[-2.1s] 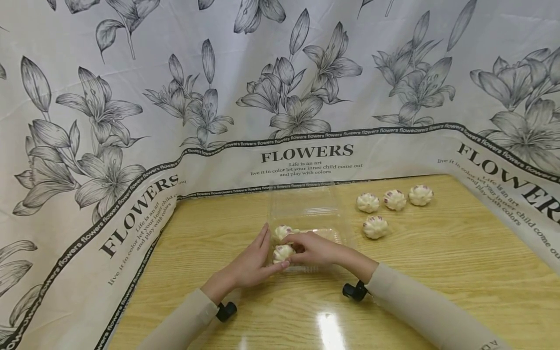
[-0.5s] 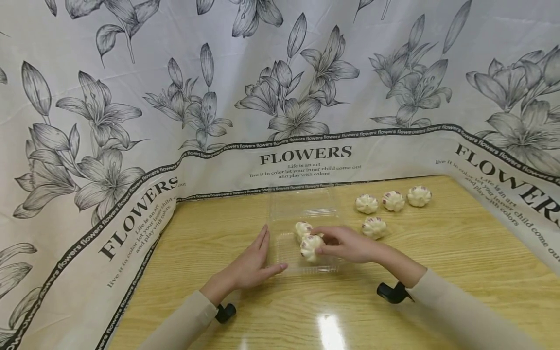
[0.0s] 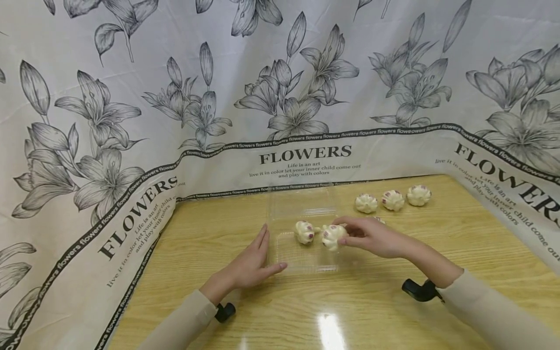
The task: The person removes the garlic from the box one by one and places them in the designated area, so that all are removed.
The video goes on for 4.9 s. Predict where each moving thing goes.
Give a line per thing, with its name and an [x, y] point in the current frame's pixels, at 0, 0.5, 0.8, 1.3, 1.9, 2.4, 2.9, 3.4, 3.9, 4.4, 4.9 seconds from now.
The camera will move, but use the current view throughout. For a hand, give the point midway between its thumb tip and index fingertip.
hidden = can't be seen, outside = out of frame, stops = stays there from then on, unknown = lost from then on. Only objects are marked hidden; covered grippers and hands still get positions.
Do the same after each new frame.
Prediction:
white garlic bulb with purple marks: [333, 236] [357, 232] [372, 227] [394, 219] [402, 219] [403, 222] stops
right hand: [343, 232] [367, 227] [381, 221] [402, 213] [409, 213] [408, 215] [414, 217] [418, 215] [399, 210] [369, 216] [344, 226]

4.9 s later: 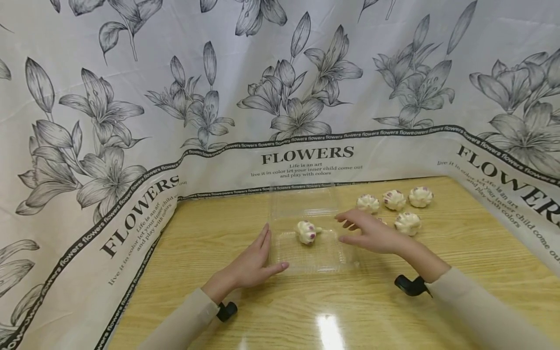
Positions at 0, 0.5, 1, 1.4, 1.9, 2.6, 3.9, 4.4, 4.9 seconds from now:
white garlic bulb with purple marks: [305, 232] [305, 232] [300, 234] [296, 243] [297, 244] [305, 243] [338, 227] [357, 226] [387, 217]
right hand: [345, 227] [324, 231] [310, 233] [303, 241] [303, 242] [313, 245] [346, 219] [364, 218] [394, 212]

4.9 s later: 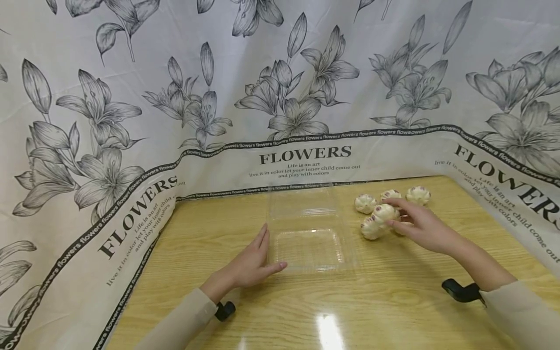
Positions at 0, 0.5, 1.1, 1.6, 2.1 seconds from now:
white garlic bulb with purple marks: [384, 216] [417, 204] [432, 210] [434, 217] [433, 219]
right hand: [391, 211] [425, 200] [438, 205] [439, 212] [436, 213]

